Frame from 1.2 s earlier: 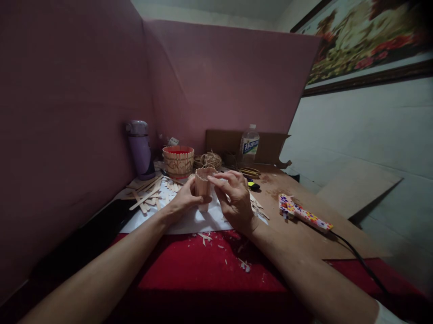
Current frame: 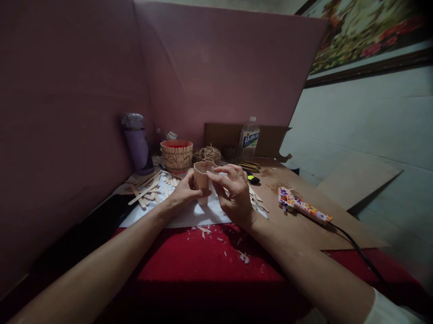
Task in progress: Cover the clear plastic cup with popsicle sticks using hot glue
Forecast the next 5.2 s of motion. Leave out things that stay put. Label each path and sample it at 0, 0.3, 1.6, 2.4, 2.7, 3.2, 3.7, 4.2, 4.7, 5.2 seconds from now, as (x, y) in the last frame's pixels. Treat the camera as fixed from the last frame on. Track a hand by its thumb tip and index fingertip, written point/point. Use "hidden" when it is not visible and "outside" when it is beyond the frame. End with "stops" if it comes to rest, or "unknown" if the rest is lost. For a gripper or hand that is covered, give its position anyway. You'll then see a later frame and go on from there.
left hand: (212, 192)/(207, 176) (212, 194)/(206, 175) (214, 198)/(207, 173) (201, 176)/(207, 174) (201, 177)/(206, 173) (201, 177)/(206, 173) (199, 174)/(200, 165) (191, 178)/(200, 170) (194, 181)/(200, 168) (195, 181)/(202, 173)
right hand: (214, 182)/(206, 174) (219, 179)/(210, 166) (224, 169)/(216, 167) (205, 191)/(205, 170) (199, 199)/(203, 170) (201, 197)/(202, 172) (206, 195)/(205, 170) (218, 174)/(218, 176) (258, 180)/(253, 184) (294, 209)/(289, 200)

